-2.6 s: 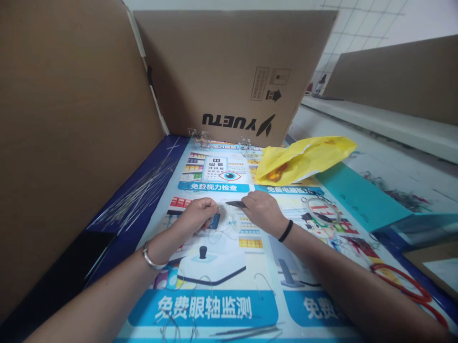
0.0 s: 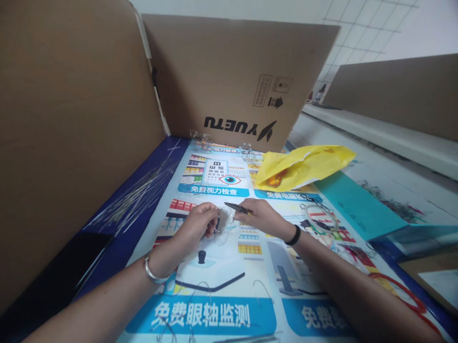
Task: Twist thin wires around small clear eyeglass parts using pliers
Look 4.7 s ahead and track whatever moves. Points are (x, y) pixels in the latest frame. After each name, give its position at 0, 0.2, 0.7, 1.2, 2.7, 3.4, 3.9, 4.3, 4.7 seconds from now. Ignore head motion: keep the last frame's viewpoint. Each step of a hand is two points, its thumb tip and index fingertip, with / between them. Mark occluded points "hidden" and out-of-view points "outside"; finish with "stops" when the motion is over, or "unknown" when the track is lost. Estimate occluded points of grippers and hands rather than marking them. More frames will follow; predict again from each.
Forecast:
black needle-nose pliers: (240, 209) (240, 208) (245, 210) (243, 211) (249, 217) (250, 220) (246, 217) (247, 210) (247, 213)
left hand: (222, 210)/(216, 218) (221, 212)/(217, 219) (221, 210)/(215, 218) (221, 211)/(216, 218) (222, 215)/(219, 221) (223, 226)/(218, 230) (223, 216)/(218, 222) (229, 219)/(230, 215) (231, 221)/(235, 216)
right hand: (234, 217)/(240, 217) (234, 215)/(241, 217) (244, 215)/(246, 215) (242, 215)/(246, 215) (258, 216)/(265, 219) (258, 218)/(266, 222) (251, 218)/(257, 220) (248, 214)/(250, 214) (248, 217)/(249, 218)

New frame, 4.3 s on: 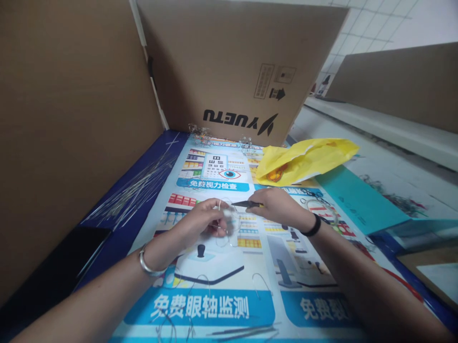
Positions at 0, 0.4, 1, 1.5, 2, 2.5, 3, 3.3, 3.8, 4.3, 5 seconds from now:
black needle-nose pliers: (247, 204) (246, 207) (238, 209) (237, 208) (234, 209) (236, 211) (234, 213) (234, 213) (234, 214) (235, 218) (234, 211)
left hand: (229, 214)/(230, 210) (230, 215)/(235, 211) (231, 213)/(231, 219) (228, 208)/(226, 218) (225, 210)/(224, 218) (221, 214)/(221, 217) (224, 218)/(222, 222) (224, 217)/(221, 222) (225, 220)/(222, 224) (225, 226)/(222, 232) (226, 211)/(224, 219)
right hand: (248, 209)/(250, 208) (248, 211)/(249, 212) (239, 213)/(243, 215) (237, 212)/(242, 215) (230, 212)/(237, 218) (234, 214)/(237, 216) (239, 213)/(238, 214) (240, 214)/(239, 214) (240, 214)/(240, 216) (240, 218)/(236, 217) (232, 214)/(234, 218)

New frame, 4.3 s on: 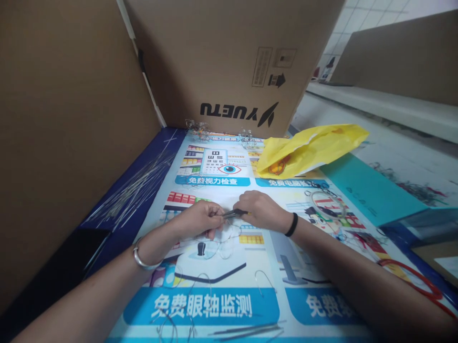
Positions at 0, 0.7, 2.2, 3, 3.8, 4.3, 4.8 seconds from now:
black needle-nose pliers: (235, 213) (234, 207) (237, 218) (233, 217) (236, 206) (237, 204) (235, 207)
left hand: (225, 223)/(222, 229) (225, 208)/(223, 216) (225, 224)/(221, 228) (226, 221)/(221, 225) (227, 215)/(225, 217) (227, 214)/(224, 215) (221, 212)/(221, 213)
right hand: (241, 214)/(237, 213) (233, 210)/(235, 214) (237, 221)/(234, 221) (241, 215)/(241, 217) (237, 209)/(236, 208) (236, 208)/(235, 198) (238, 210)/(239, 206)

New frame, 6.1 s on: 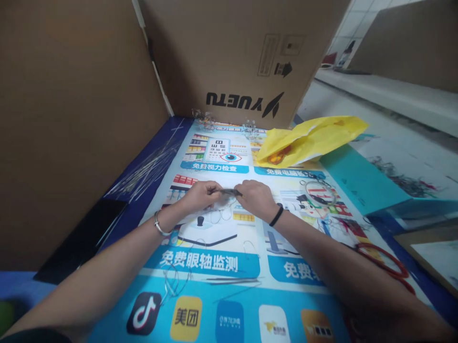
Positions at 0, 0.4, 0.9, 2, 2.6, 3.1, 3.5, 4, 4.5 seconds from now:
black needle-nose pliers: (233, 191) (235, 189) (237, 189) (237, 189) (235, 190) (235, 191) (234, 191) (223, 233) (214, 240)
small thin wire-loop assembly: (223, 197) (223, 195) (221, 193) (221, 192) (221, 193) (220, 194) (213, 192) stops
left hand: (221, 196)/(223, 198) (218, 185)/(225, 187) (213, 183)/(221, 186) (215, 188)/(221, 186) (220, 186)/(223, 187) (220, 183)/(217, 184) (210, 178)/(205, 180) (212, 183)/(208, 182) (213, 183)/(210, 183)
right hand: (237, 196)/(238, 194) (237, 193)/(239, 194) (236, 192)/(239, 194) (237, 193)/(239, 193) (237, 194)/(238, 193) (236, 195)/(236, 193) (230, 196)/(236, 191) (224, 238)/(234, 231) (216, 244)/(228, 238)

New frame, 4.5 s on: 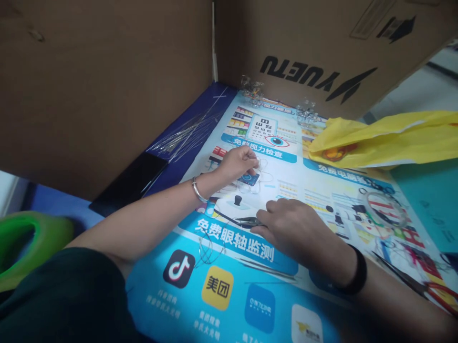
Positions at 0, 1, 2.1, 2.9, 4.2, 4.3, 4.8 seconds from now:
black needle-nose pliers: (251, 222) (243, 238) (241, 236) (234, 228) (278, 188) stops
small thin wire-loop assembly: (259, 173) (262, 171) (262, 169) (262, 175) (254, 174) (253, 171) (270, 179)
left hand: (258, 163)/(256, 162) (259, 165)/(258, 164) (259, 166)/(258, 165) (259, 169)/(258, 169) (250, 165)/(254, 169) (249, 166)/(254, 168) (270, 169)/(267, 179)
right hand: (254, 227)/(267, 225) (248, 242)/(261, 239) (243, 241)/(255, 239) (239, 233)/(251, 234) (279, 193)/(289, 195) stops

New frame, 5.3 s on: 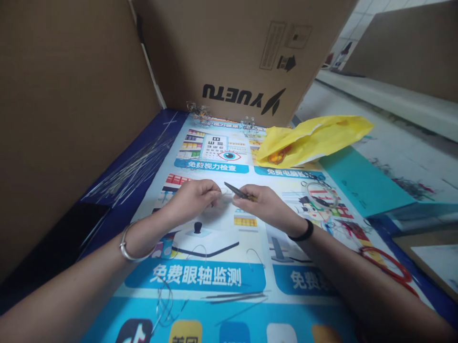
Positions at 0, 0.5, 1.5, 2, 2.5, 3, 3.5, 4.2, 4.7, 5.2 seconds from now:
small thin wire-loop assembly: (223, 199) (226, 197) (225, 208) (226, 210) (227, 206) (229, 205) (228, 205) (226, 203) (228, 203) (231, 207)
small bent silver wire: (228, 199) (230, 198) (228, 208) (228, 209) (229, 205) (231, 204) (230, 204) (226, 204) (228, 203) (231, 207)
left hand: (218, 194)/(219, 202) (218, 196)/(218, 199) (225, 210)/(223, 212) (228, 210)/(223, 212) (229, 204)/(224, 207) (234, 201)/(228, 204) (234, 198)/(227, 202) (234, 204)/(232, 201) (231, 200)/(234, 204) (236, 207)/(234, 206)
right hand: (234, 202)/(240, 205) (237, 199)/(239, 205) (234, 211)/(236, 212) (234, 212)/(234, 211) (235, 207)/(237, 208) stops

